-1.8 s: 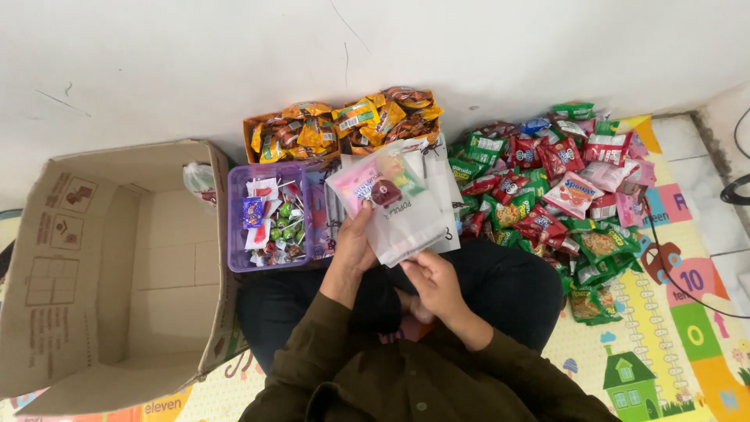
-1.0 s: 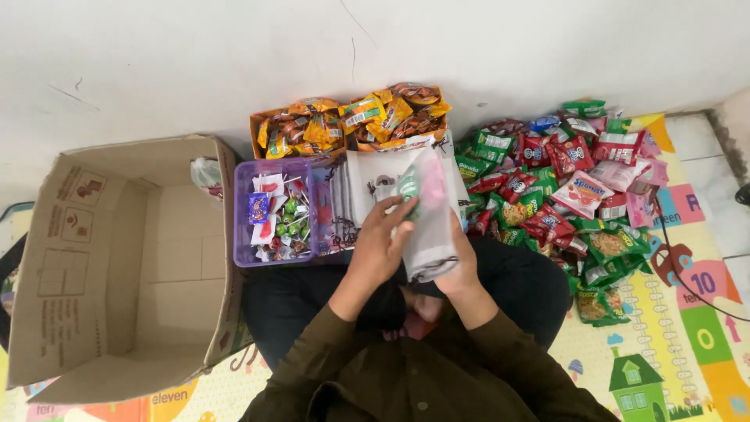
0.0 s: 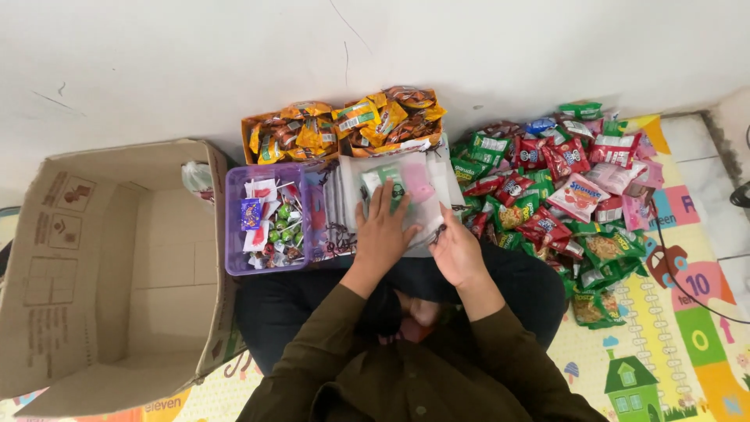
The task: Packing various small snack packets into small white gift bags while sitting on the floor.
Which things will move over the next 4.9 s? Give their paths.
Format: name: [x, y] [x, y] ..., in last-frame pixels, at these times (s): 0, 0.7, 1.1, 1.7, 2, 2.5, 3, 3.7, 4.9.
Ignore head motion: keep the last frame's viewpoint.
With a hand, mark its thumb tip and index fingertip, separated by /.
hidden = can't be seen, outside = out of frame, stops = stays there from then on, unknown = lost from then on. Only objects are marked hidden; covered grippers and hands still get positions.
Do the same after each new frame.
orange snack packet: hidden hidden [312, 137] [354, 175] [377, 215] [392, 232] [396, 247] [417, 258] [429, 261]
left hand: [420, 227]/[407, 197] [374, 214]/[372, 194] [330, 209]/[314, 182] [314, 191]/[318, 172] [343, 200]/[347, 202] [358, 213]/[363, 215] [380, 224]/[375, 226] [403, 232]/[402, 236] [407, 242]/[409, 236]
right hand: [448, 208]/[433, 194] [415, 199]/[426, 166] [313, 171]/[311, 139] [383, 199]/[376, 179] [403, 223]/[402, 218] [414, 229]/[417, 229] [412, 253]/[417, 253] [435, 269]/[442, 270] [445, 271]/[449, 276]

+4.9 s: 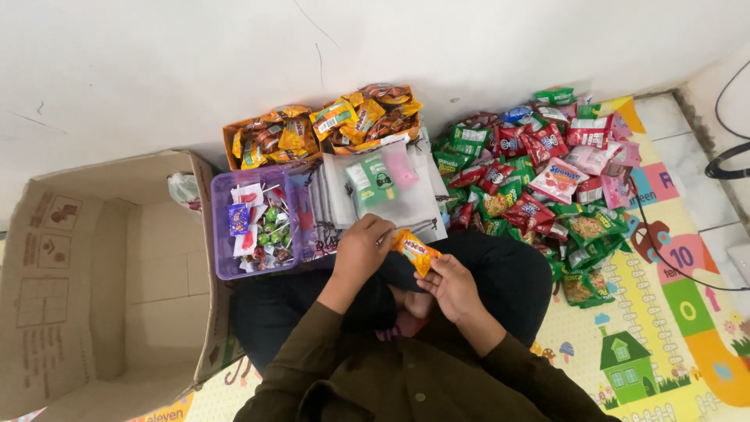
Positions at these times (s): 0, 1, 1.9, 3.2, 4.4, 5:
orange snack packet: [416, 252] [406, 197] [397, 177] [400, 165] stops
lollipop in blue and white wrapper: [247, 196] [247, 196] [247, 196] [247, 196] hidden [325, 211]
left hand: [392, 234]/[393, 228] [391, 231]/[393, 228] [393, 229]/[395, 226] [395, 226]/[397, 224] [263, 196]/[267, 192] [288, 212]/[287, 208]
right hand: [432, 260]/[436, 265] [412, 209]/[415, 210] [402, 222]/[393, 213] [389, 221]/[391, 233] [339, 255]/[327, 249] [345, 226]/[344, 199]

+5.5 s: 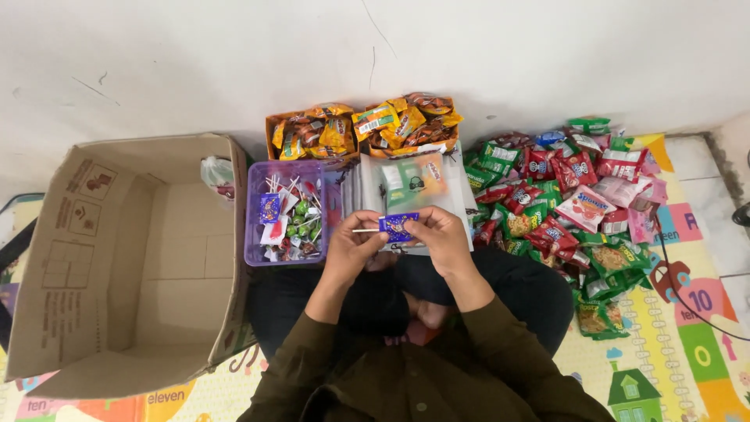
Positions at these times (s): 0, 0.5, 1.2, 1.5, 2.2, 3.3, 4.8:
lollipop in blue and white wrapper: [398, 227] [411, 229] [420, 230] [441, 262] [431, 246] [424, 198] [408, 176]
left hand: [390, 236]/[381, 216] [398, 236]/[395, 231] [414, 242]/[413, 243] [415, 255]/[412, 236] [418, 241]/[422, 238] [418, 238]/[424, 232] [413, 235]/[419, 223]
right hand: [405, 224]/[407, 219] [422, 229]/[426, 222] [417, 255]/[421, 250] [441, 287]/[444, 284] [431, 259]/[427, 254] [424, 233]/[415, 233] [420, 246]/[417, 240]

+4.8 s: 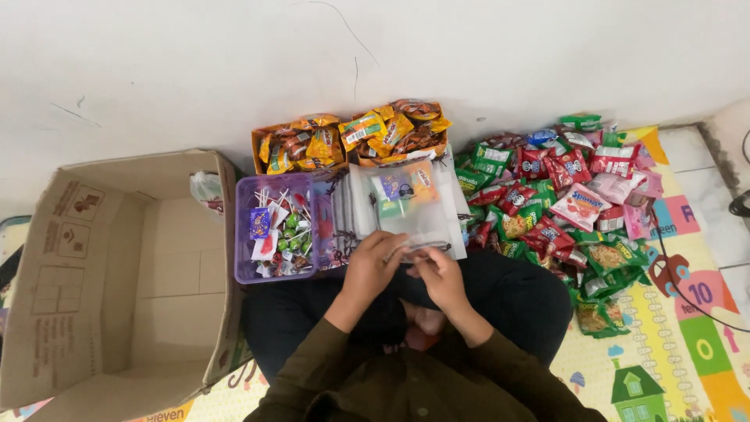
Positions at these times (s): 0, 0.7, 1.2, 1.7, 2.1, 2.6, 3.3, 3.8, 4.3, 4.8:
translucent white drawstring gift bag: [408, 204] [398, 206] [415, 201] [414, 221] [414, 216] [412, 221] [406, 219] [405, 212] [416, 209] [416, 205]
left hand: [403, 247]/[408, 235] [364, 238]/[374, 194] [386, 199]/[385, 202] [388, 208]/[380, 207] [393, 196]/[382, 178] [382, 197]/[384, 191] [318, 184]/[328, 180] [294, 172]/[303, 164] [422, 195]/[417, 184] [423, 187]/[421, 167]
right hand: [412, 257]/[409, 251] [427, 203]/[417, 194] [451, 216]/[460, 164] [452, 205]/[456, 203] [457, 191]/[460, 179] [469, 194]/[472, 188] [493, 187]/[491, 182] [519, 182]/[518, 181] [441, 236]/[474, 167] [422, 237]/[428, 195]

